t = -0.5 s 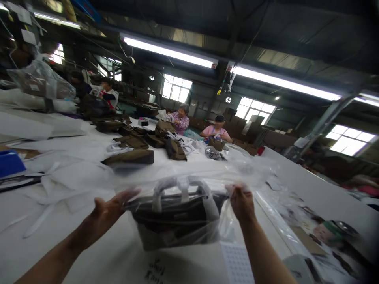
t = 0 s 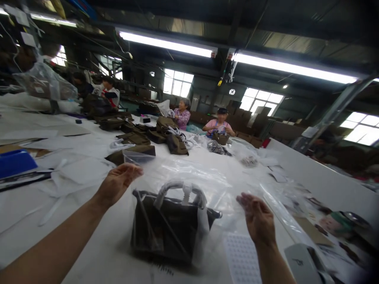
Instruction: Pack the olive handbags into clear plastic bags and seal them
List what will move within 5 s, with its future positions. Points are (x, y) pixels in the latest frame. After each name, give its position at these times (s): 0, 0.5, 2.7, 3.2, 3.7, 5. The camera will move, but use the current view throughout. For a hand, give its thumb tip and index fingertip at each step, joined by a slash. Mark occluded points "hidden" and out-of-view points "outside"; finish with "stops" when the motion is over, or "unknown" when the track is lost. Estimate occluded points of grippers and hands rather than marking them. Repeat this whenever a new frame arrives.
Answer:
olive handbag: (171, 226) (174, 194) hidden hidden (181, 217) (186, 214)
clear plastic bag: (181, 209) (186, 177) hidden hidden (183, 246) (183, 244)
left hand: (132, 168)/(133, 170) (143, 129)/(147, 134) unknown
right hand: (257, 201)/(253, 195) (255, 156)/(255, 156) outside outside outside outside

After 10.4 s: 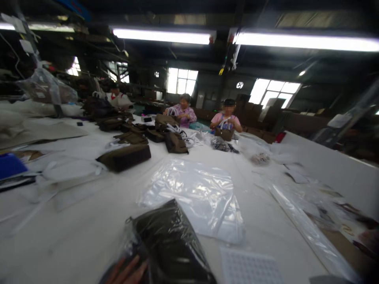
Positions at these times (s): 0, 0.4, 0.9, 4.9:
olive handbag: (126, 156) (126, 156) (126, 156) (129, 163)

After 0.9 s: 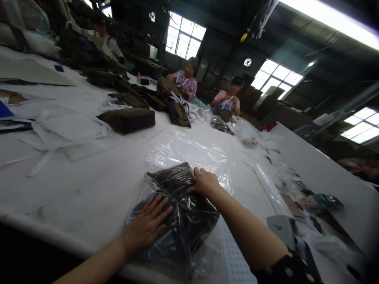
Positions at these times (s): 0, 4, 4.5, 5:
olive handbag: (129, 120) (138, 126) (147, 192) (154, 211)
left hand: (163, 225)/(173, 210) (116, 108)/(113, 109) (124, 192)/(123, 194) (115, 220)/(121, 196)

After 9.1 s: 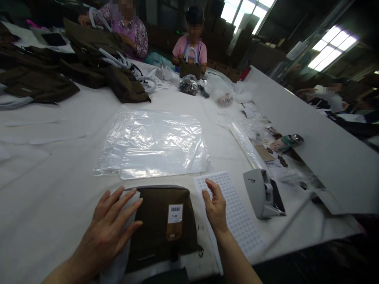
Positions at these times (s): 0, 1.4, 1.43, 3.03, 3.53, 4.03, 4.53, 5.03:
olive handbag: (155, 225) (154, 228) (155, 228) hidden hidden (170, 217) (166, 225) (165, 227)
black thread snips: hidden hidden hidden hidden hidden hidden (217, 193) (199, 191)
left hand: (138, 220)/(145, 201) (189, 188)/(188, 182) (190, 188)/(188, 184) unknown
right hand: (206, 190)/(207, 181) (184, 243)/(180, 222) (183, 243)/(180, 222) (274, 200)/(283, 194) (272, 196)/(278, 201) unknown

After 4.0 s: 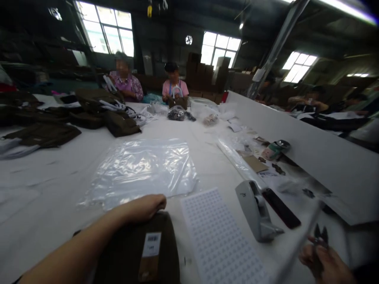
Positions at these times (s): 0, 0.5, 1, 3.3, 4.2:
olive handbag: (139, 251) (133, 262) (133, 265) (117, 274) (103, 283)
black thread snips: hidden (191, 215) (173, 215) (219, 199) (219, 199)
left hand: (162, 210)/(162, 213) (160, 215)/(162, 220) (162, 213)/(166, 216) outside outside/(73, 257)

